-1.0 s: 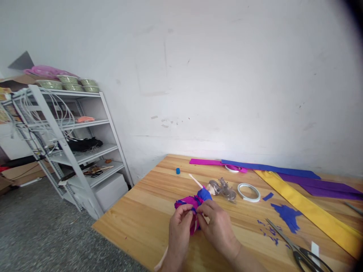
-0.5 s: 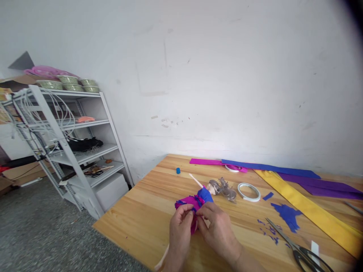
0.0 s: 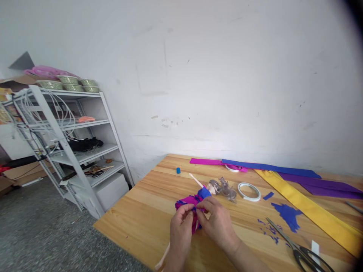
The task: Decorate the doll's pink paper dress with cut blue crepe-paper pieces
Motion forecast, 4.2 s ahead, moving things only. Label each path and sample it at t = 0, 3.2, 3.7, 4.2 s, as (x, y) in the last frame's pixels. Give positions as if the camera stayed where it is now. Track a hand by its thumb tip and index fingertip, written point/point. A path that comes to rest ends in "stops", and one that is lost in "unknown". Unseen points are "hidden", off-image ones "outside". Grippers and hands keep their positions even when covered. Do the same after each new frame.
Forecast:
right hand: (201, 209)/(196, 209) (202, 210)/(198, 214) (198, 213)/(197, 216) (206, 215)/(195, 210)

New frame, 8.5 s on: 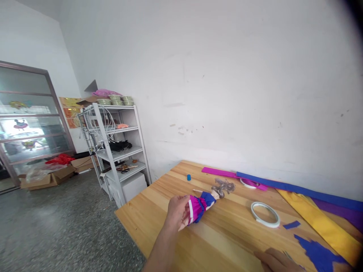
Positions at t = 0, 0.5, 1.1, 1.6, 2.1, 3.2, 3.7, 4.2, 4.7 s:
left hand: (190, 195)/(188, 202) (192, 198)/(191, 206) (185, 202)/(188, 201) (182, 203)/(184, 204) (182, 203)/(182, 204) (188, 201)/(184, 200) (188, 198)/(181, 197) stops

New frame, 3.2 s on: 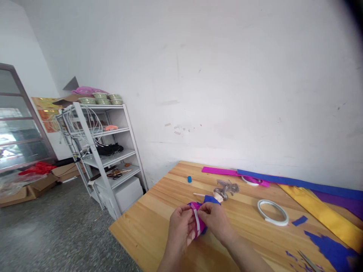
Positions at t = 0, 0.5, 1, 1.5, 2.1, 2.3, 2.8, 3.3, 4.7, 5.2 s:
doll in pink and blue paper dress: (202, 205) (202, 213) (201, 213) (200, 214) (201, 215) (201, 216) (201, 217) (201, 216) (201, 212) (201, 213)

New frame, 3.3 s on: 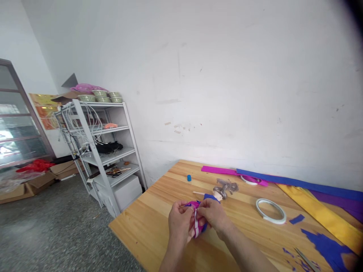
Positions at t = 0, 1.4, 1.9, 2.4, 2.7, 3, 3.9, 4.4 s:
doll in pink and blue paper dress: (201, 214) (201, 210) (201, 211) (201, 212) (200, 213) (201, 214) (202, 210) (201, 205)
white tape backing strip: (196, 223) (198, 222) (198, 223) (198, 223) (197, 224) (197, 224) (211, 243) (240, 235)
left hand: (193, 203)/(186, 203) (194, 204)/(187, 202) (194, 204)/(188, 203) (195, 207)/(188, 203) (195, 207)/(188, 202) (194, 207)/(187, 203) (191, 204)/(185, 201) (186, 205)/(180, 201)

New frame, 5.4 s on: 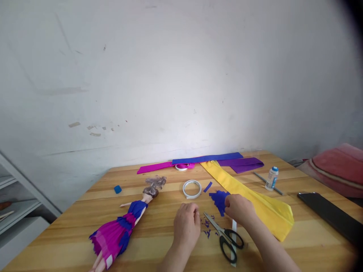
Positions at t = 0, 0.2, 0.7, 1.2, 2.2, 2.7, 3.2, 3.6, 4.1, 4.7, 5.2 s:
white tape backing strip: hidden hidden (180, 211) (179, 214) (183, 203) (187, 200) (186, 201) hidden hidden hidden hidden
small blue crepe-paper strip: (208, 187) (208, 187) (208, 187) (207, 189) (193, 198) (194, 205) (192, 206) stops
left hand: (194, 213)/(199, 212) (195, 213)/(200, 212) (197, 215)/(201, 214) (196, 216)/(202, 218) (190, 204)/(191, 204) (186, 202)/(193, 202) (191, 206)/(194, 206) (191, 205)/(193, 208) (189, 208)/(191, 201) stops
right hand: (231, 209)/(227, 209) (231, 205)/(227, 207) (226, 198)/(223, 197) (204, 183)/(205, 183) (205, 195)/(200, 191) (193, 198)/(192, 203) (191, 203)/(188, 201) (193, 205)/(188, 204) (195, 207)/(184, 206) stops

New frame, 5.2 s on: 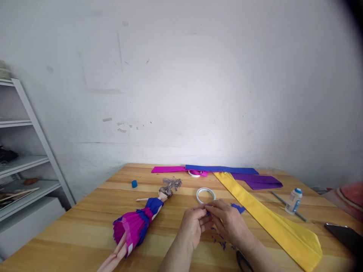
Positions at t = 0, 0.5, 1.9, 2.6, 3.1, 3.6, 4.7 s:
small blue crepe-paper strip: (208, 214) (207, 213) (210, 210) (208, 207) (201, 209) stops
black-handled scissors: (241, 258) (241, 258) (241, 258) (241, 258) (235, 244) (230, 229) (229, 227)
left hand: (208, 211)/(209, 206) (210, 209)/(211, 204) (211, 211)/(214, 213) (209, 210)/(208, 210) (201, 205)/(202, 207) (200, 204)/(201, 206) (203, 204)/(206, 204)
right hand: (214, 214)/(203, 209) (214, 212)/(204, 206) (213, 207)/(214, 213) (230, 218)/(228, 214) (254, 258)/(241, 248) (234, 239)/(229, 227) (230, 225)/(219, 232)

